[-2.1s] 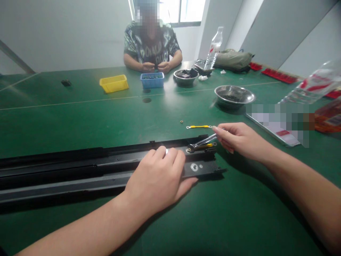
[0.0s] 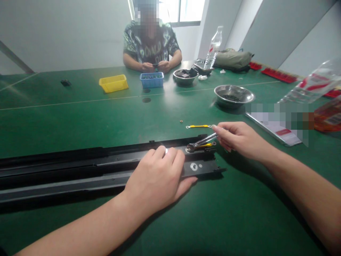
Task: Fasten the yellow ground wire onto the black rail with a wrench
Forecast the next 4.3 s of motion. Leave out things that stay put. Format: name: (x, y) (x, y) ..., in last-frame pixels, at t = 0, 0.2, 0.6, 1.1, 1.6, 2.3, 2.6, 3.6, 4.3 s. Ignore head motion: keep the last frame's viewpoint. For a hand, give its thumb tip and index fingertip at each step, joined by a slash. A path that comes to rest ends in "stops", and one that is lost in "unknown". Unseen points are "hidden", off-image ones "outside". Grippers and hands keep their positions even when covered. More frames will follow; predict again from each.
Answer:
silver wrench: (204, 140) (203, 145) (202, 149) (205, 148) (208, 138) (202, 147) (203, 148) (211, 142) (206, 141)
right hand: (210, 129)/(223, 143) (209, 139)/(226, 150) (212, 151)/(232, 160) (214, 148)/(234, 159) (217, 125)/(233, 141) (211, 148)/(230, 158) (215, 150)/(233, 159) (216, 136)/(233, 148) (212, 130)/(226, 144)

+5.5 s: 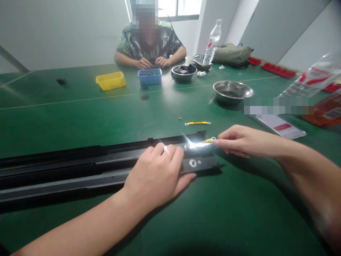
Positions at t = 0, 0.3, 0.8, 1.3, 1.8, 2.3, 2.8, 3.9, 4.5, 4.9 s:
silver wrench: (203, 144) (204, 145) (209, 133) (204, 138) (202, 144) (204, 144) (204, 145) (203, 138) (203, 144) (204, 144)
right hand: (211, 147)/(231, 156) (214, 145)/(233, 156) (217, 119)/(230, 136) (210, 124)/(222, 140) (209, 144)/(230, 152) (212, 143)/(235, 151) (212, 142)/(234, 153) (208, 127)/(223, 141) (212, 147)/(231, 156) (215, 147)/(233, 157)

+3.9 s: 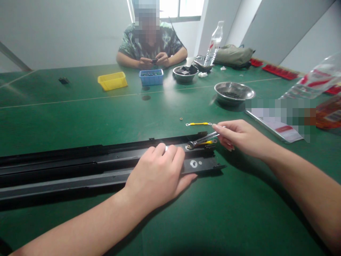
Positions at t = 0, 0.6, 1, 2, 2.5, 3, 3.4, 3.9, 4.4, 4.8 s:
silver wrench: (205, 139) (204, 145) (206, 145) (203, 139) (204, 140) (203, 146) (205, 145) (209, 139) (205, 137) (203, 143)
right hand: (210, 127)/(224, 142) (214, 148)/(232, 157) (216, 148)/(235, 158) (210, 128)/(222, 142) (208, 127)/(222, 140) (212, 147)/(230, 156) (214, 147)/(234, 156) (214, 132)/(229, 144) (213, 125)/(227, 141) (207, 139)/(225, 150)

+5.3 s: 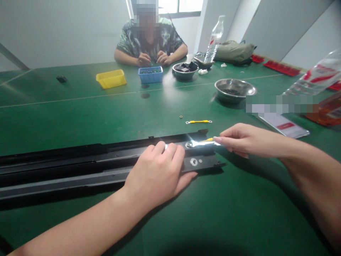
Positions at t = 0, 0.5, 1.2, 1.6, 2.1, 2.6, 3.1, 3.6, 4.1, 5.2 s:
silver wrench: (204, 143) (206, 142) (204, 137) (204, 143) (205, 143) (208, 135) (204, 140) (204, 144) (208, 141) (205, 136)
right hand: (213, 144)/(232, 154) (213, 140)/(234, 151) (208, 127)/(224, 140) (210, 143)/(231, 153) (215, 145)/(235, 155) (217, 126)/(236, 143) (209, 132)/(228, 145) (212, 144)/(234, 155) (214, 138)/(235, 150) (211, 123)/(225, 137)

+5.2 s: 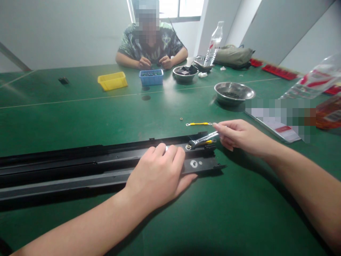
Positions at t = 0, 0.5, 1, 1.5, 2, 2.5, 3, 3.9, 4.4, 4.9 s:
silver wrench: (205, 139) (204, 139) (204, 141) (204, 146) (205, 145) (210, 141) (207, 136) (205, 141) (205, 145) (206, 145)
right hand: (211, 126)/(225, 139) (211, 125)/(225, 140) (208, 134)/(223, 144) (212, 148)/(229, 158) (217, 148)/(234, 158) (217, 137)/(232, 147) (215, 122)/(227, 137) (210, 135)/(224, 144) (214, 149)/(231, 156) (218, 149)/(235, 157)

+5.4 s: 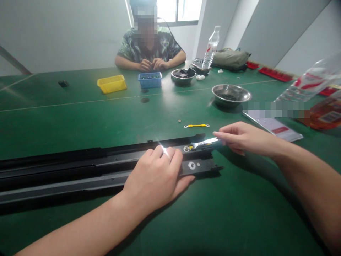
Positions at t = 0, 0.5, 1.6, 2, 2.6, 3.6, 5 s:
silver wrench: (206, 142) (202, 138) (200, 147) (200, 147) (204, 135) (200, 147) (207, 137)
right hand: (211, 137)/(226, 146) (208, 127)/(220, 140) (209, 149)/(226, 158) (210, 149)/(228, 158) (212, 123)/(224, 138) (208, 150)/(224, 158) (212, 127)/(223, 140)

